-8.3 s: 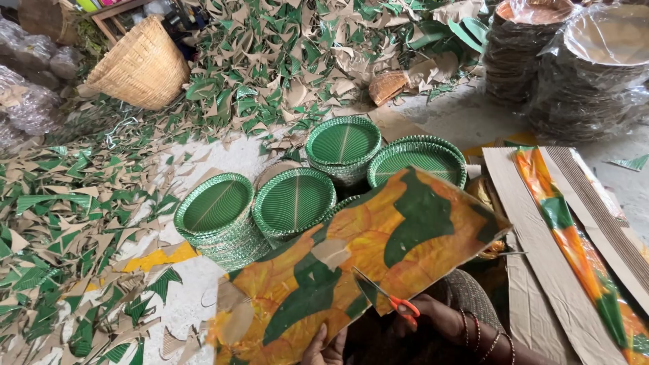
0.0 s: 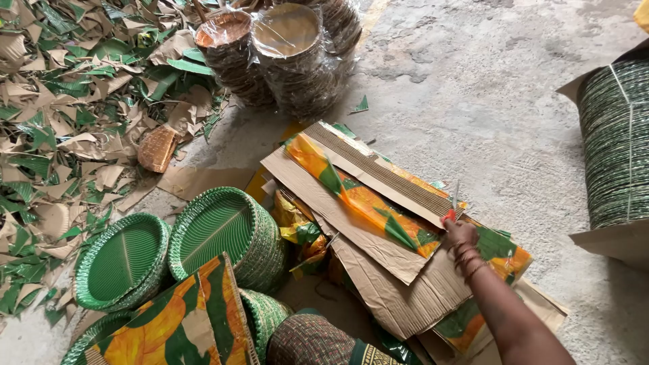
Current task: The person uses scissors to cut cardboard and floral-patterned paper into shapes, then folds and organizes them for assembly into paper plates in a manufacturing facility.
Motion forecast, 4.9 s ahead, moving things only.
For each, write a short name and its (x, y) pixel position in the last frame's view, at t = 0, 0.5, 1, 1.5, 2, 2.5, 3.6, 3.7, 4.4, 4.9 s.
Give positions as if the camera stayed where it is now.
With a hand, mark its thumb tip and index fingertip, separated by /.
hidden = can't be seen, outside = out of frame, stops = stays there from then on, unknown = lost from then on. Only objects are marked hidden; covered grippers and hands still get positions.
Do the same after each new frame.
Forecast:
orange-handled scissors: (453, 208) (455, 198) (368, 259) (347, 263) (327, 267) (308, 270) (233, 284) (232, 295) outside outside
brown cardboard sheet with floral backing: (365, 193) (367, 197) (313, 199) (318, 288) (265, 294) (176, 357) outside outside outside outside
right hand: (444, 216)/(449, 228) (446, 204)/(448, 212) (377, 263)/(386, 257) outside outside (320, 289)/(309, 297) (236, 291)/(236, 298) (233, 304)/(237, 312) outside outside

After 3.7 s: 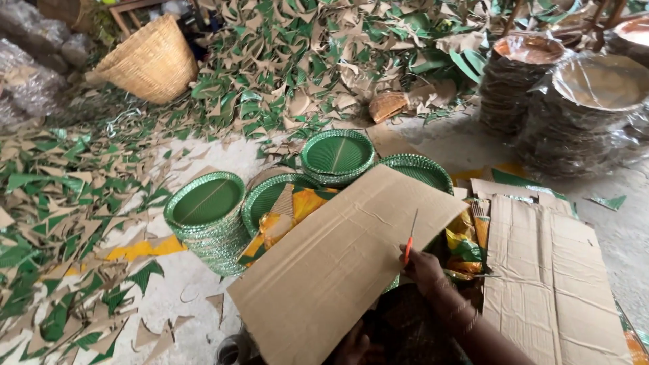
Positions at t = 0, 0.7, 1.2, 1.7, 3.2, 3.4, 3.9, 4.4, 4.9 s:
orange-handled scissors: (410, 241) (393, 346) (382, 350) (384, 339) (377, 312) (380, 313) (377, 302) (406, 313) (386, 308)
brown cardboard sheet with floral backing: (340, 264) (308, 267) (322, 263) (331, 271) (338, 281) (337, 285) (343, 290) (351, 282) (356, 284)
left hand: (369, 327)/(363, 319) (317, 308)/(320, 302) (326, 310)/(330, 306) (336, 317)/(337, 313) (356, 328)/(361, 320) (357, 327)/(362, 321) (360, 330)/(365, 323) (352, 328)/(351, 321) (334, 327)/(340, 320)
right hand: (407, 247)/(401, 255) outside/(395, 356) outside (392, 353)/(384, 364) (386, 318)/(385, 341) (384, 323)/(390, 344) (383, 309)/(387, 330) (425, 310)/(408, 322) (401, 304)/(400, 339)

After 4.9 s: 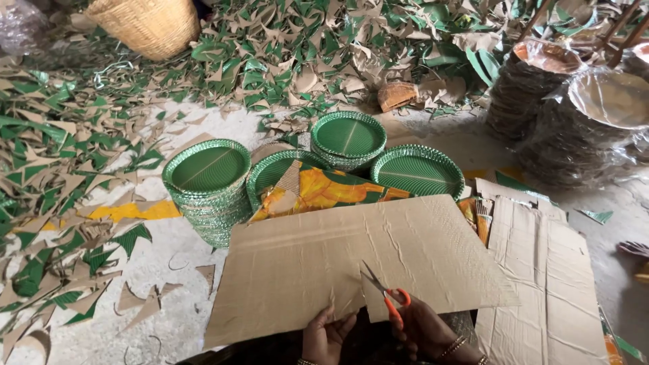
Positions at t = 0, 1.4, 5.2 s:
orange-handled scissors: (385, 292) (388, 266) (384, 183)
brown cardboard sheet with floral backing: (355, 266) (367, 240) hidden
left hand: (330, 306)/(335, 300) (367, 315)/(375, 306) unknown
right hand: (401, 289)/(396, 323) (390, 282)/(382, 276) (384, 188)/(389, 210)

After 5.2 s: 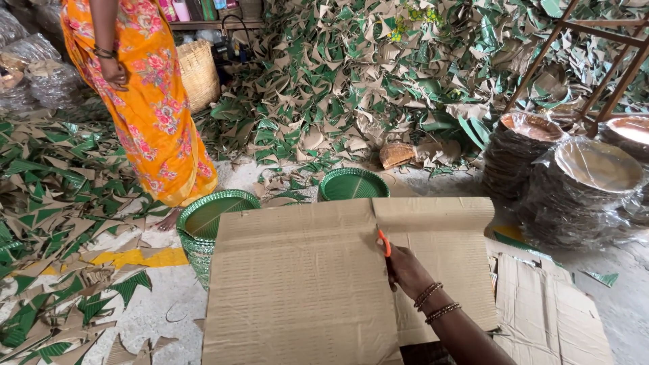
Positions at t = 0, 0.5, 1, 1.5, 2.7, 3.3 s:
orange-handled scissors: (380, 234) (383, 249) (458, 315) (457, 313) (428, 301) (377, 360)
brown cardboard sheet with floral backing: hidden hidden (302, 315) (308, 307) (341, 283) (360, 274)
small brown cardboard piece: (441, 264) (441, 264) (430, 287) (432, 284) (405, 291) (415, 270)
right hand: (380, 239)/(386, 260) (381, 251)/(385, 270) (468, 337)/(485, 336) (465, 332)/(474, 343) (426, 314)/(429, 321) outside

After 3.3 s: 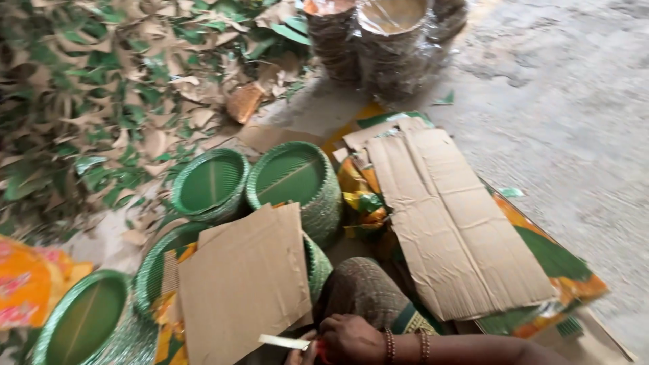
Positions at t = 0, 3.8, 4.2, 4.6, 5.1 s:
orange-handled scissors: (304, 345) (458, 250) (450, 252) (450, 252) hidden
creased brown cardboard sheet: (454, 221) hidden hidden (286, 257) (296, 224)
right hand: (326, 352)/(326, 342) (462, 261)/(473, 266) (405, 244)/(402, 251) (345, 225)/(335, 227) (349, 239)/(347, 234)

